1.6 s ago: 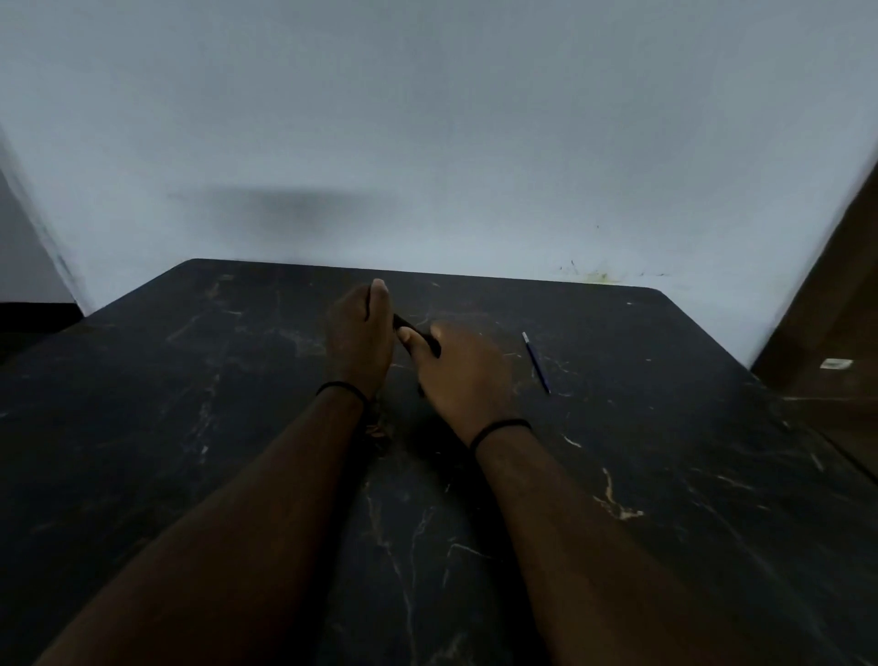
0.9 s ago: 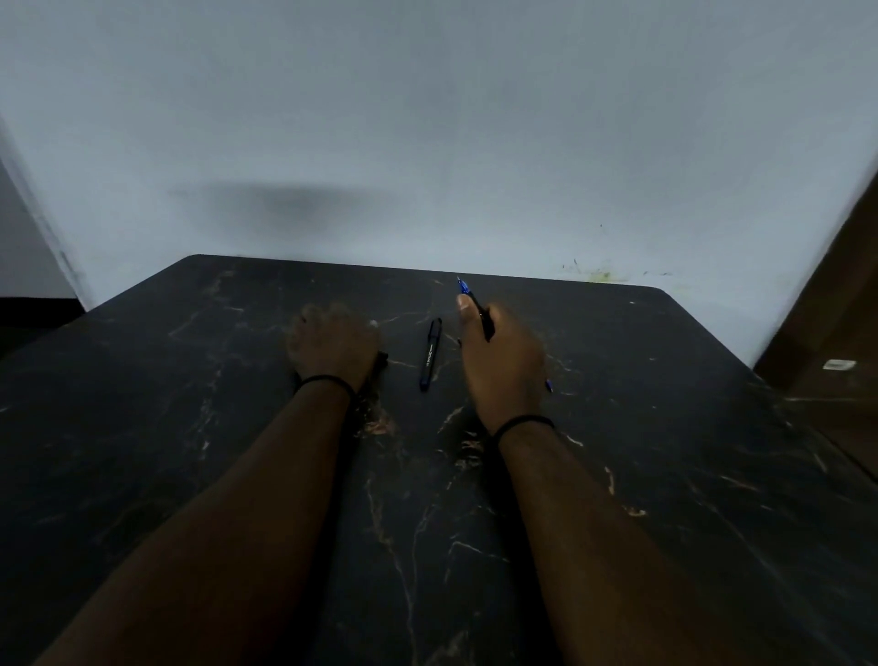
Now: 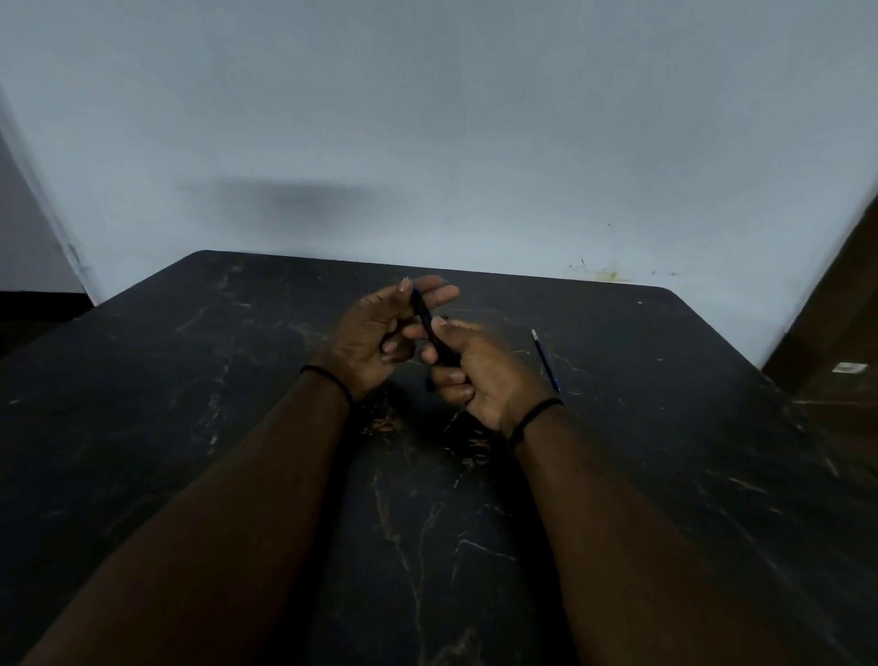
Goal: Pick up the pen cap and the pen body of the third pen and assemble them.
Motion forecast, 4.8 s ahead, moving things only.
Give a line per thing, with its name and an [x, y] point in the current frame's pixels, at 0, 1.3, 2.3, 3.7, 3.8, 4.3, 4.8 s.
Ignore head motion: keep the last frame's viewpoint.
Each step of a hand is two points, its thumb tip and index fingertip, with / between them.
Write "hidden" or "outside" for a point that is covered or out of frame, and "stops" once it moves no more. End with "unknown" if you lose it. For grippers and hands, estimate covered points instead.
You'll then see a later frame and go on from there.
black pen barrel: [444, 350] [432, 321] [434, 325] [440, 325] [442, 326] [454, 337] [458, 338]
left hand: [411, 285]/[439, 287] [408, 288]/[422, 287] [410, 290]/[425, 287] [413, 292]/[427, 293] [414, 293]/[427, 293] [350, 264]/[362, 298] [346, 329]/[325, 332]
right hand: [434, 318]/[410, 333] [436, 307]/[431, 321] [438, 310]/[425, 335] [421, 315]/[426, 318] [429, 315]/[425, 329] [432, 328]/[437, 338] [438, 330]/[443, 341]

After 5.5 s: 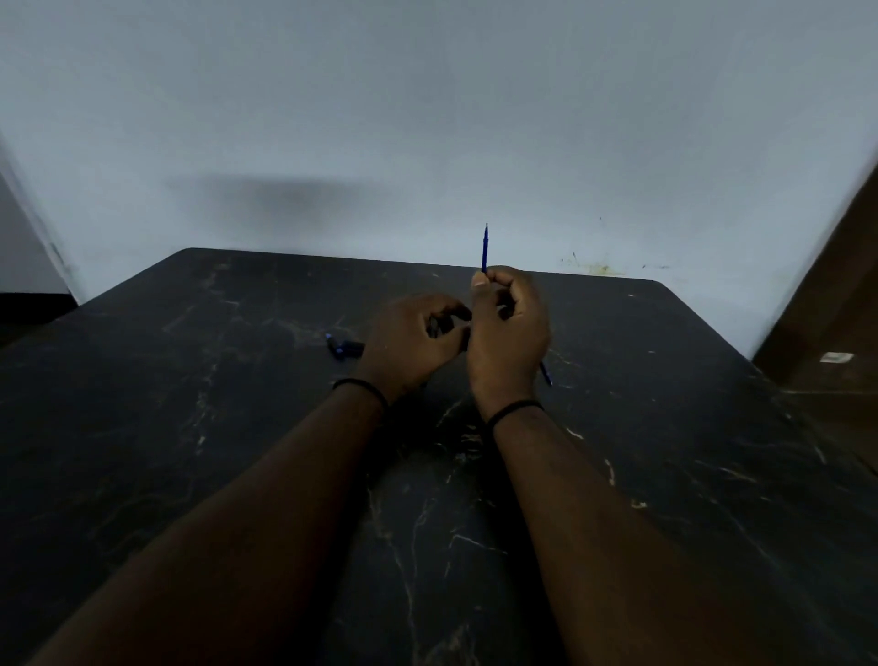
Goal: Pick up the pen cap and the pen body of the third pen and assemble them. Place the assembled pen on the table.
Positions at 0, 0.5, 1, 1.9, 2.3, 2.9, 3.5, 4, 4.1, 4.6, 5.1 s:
black pen barrel: [468, 327] [440, 310] [389, 287] [405, 291] [404, 292] [402, 293] [400, 292] [401, 291] [402, 292] [411, 292] [419, 303]
blue ink refill: [484, 271] [500, 258] [436, 288] [560, 337] [541, 351] [529, 348] [529, 345] [526, 332] [526, 332] [526, 332] hidden
blue ink refill: hidden [480, 362] [480, 362] [480, 362] [480, 362] [480, 362] [480, 362] [480, 362] [480, 362] [478, 366] [514, 292]
left hand: [468, 327]/[469, 319] [447, 316]/[438, 331] [400, 294]/[388, 326] [413, 300]/[393, 332] [414, 300]/[405, 329] [412, 298]/[400, 329] [410, 297]/[401, 326] [409, 299]/[399, 330] [410, 301]/[398, 328] [418, 304]/[397, 331] [426, 307]/[419, 314]
right hand: [480, 279]/[479, 276] [499, 260]/[499, 263] [443, 298]/[430, 274] [558, 339]/[555, 351] [540, 336]/[550, 359] [529, 350]/[537, 361] [528, 342]/[541, 358] [523, 327]/[525, 341] [505, 329]/[510, 345] [477, 357]/[488, 359] [487, 283]/[493, 280]

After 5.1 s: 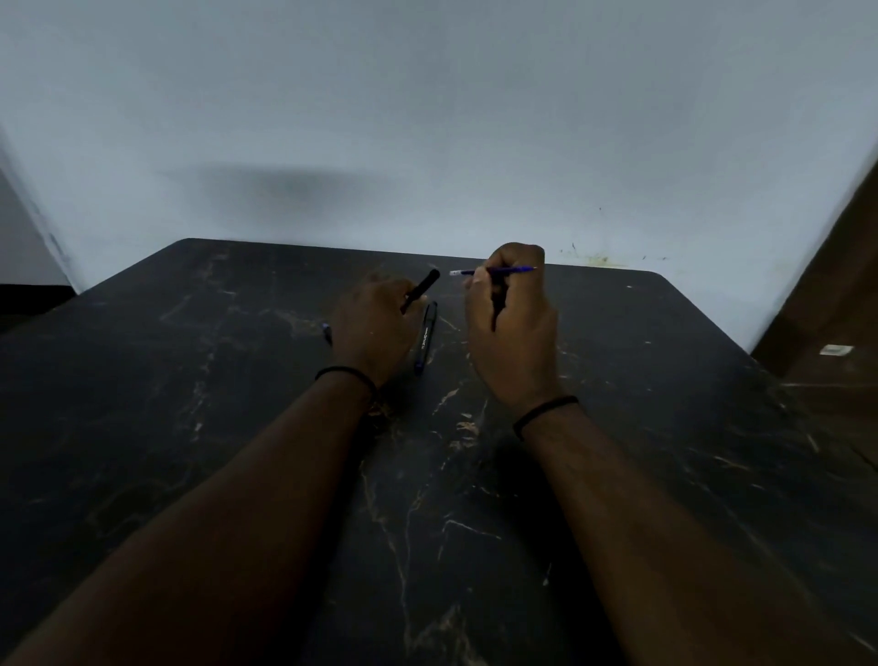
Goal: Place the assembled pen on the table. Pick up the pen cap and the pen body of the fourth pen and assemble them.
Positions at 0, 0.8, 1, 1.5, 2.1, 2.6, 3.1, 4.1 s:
black pen barrel: [416, 293] [450, 292] [458, 297] [466, 315] [462, 327] [475, 318] [466, 330] [472, 320]
pen grip section with blue tip: [328, 334] [328, 334] [328, 334] hidden hidden [384, 280] [399, 283] [435, 291]
blue ink refill: [494, 271] [471, 265] [472, 267] [482, 269] [471, 276] [449, 293] [433, 312] hidden
left hand: [422, 297]/[416, 304] [448, 298]/[446, 295] [463, 305]/[454, 301] [333, 311]/[315, 324] [334, 325]/[317, 328] [366, 262]/[388, 284] [385, 271]/[404, 290] [430, 283]/[433, 301]
right hand: [482, 271]/[487, 268] [464, 280]/[475, 266] [467, 282]/[469, 280] [470, 286]/[477, 293] [462, 294]/[472, 305] [453, 302]/[455, 311] [444, 320]/[442, 329] [453, 319]/[461, 308]

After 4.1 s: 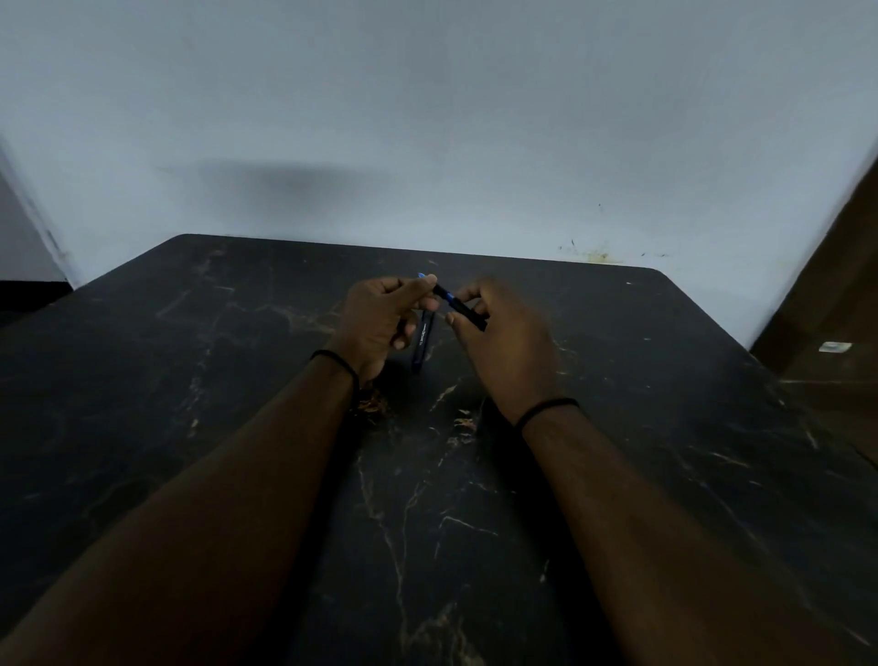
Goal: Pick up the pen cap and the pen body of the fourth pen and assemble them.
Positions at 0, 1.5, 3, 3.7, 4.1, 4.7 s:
black pen barrel: [471, 316] [465, 313] [463, 314] [441, 328] [447, 325] [461, 314]
pen grip section with blue tip: [434, 286] [428, 288] [425, 288] [416, 283] [415, 270] [427, 276]
left hand: [429, 278]/[432, 296] [430, 285]/[433, 296] [427, 284]/[430, 297] [423, 282]/[435, 295] [415, 264]/[432, 281] [400, 320]/[384, 324]
right hand: [451, 314]/[460, 304] [450, 304]/[458, 318] [453, 316]/[463, 335] [436, 316]/[430, 345] [442, 307]/[424, 326] [451, 305]/[454, 337]

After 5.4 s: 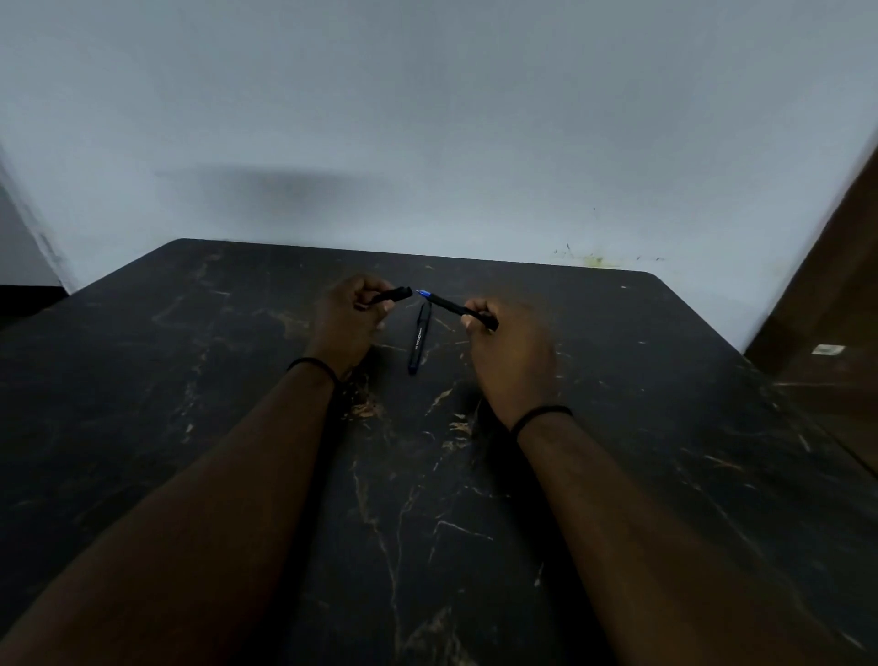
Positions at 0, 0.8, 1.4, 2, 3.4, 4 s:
black pen cap: [392, 295] [420, 307] [417, 307] [412, 307] [420, 295] [442, 312]
black pen barrel: [475, 314] [466, 320] [460, 320] [455, 325] [441, 330] [440, 343]
left hand: [386, 303]/[389, 291] [405, 290]/[417, 292] [402, 280]/[411, 299] [395, 292]/[408, 296] [391, 271]/[402, 280] [380, 288]/[387, 298]
right hand: [472, 315]/[466, 312] [459, 323]/[455, 311] [449, 312]/[450, 329] [453, 312]/[452, 346] [439, 337]/[452, 350] [438, 327]/[453, 341]

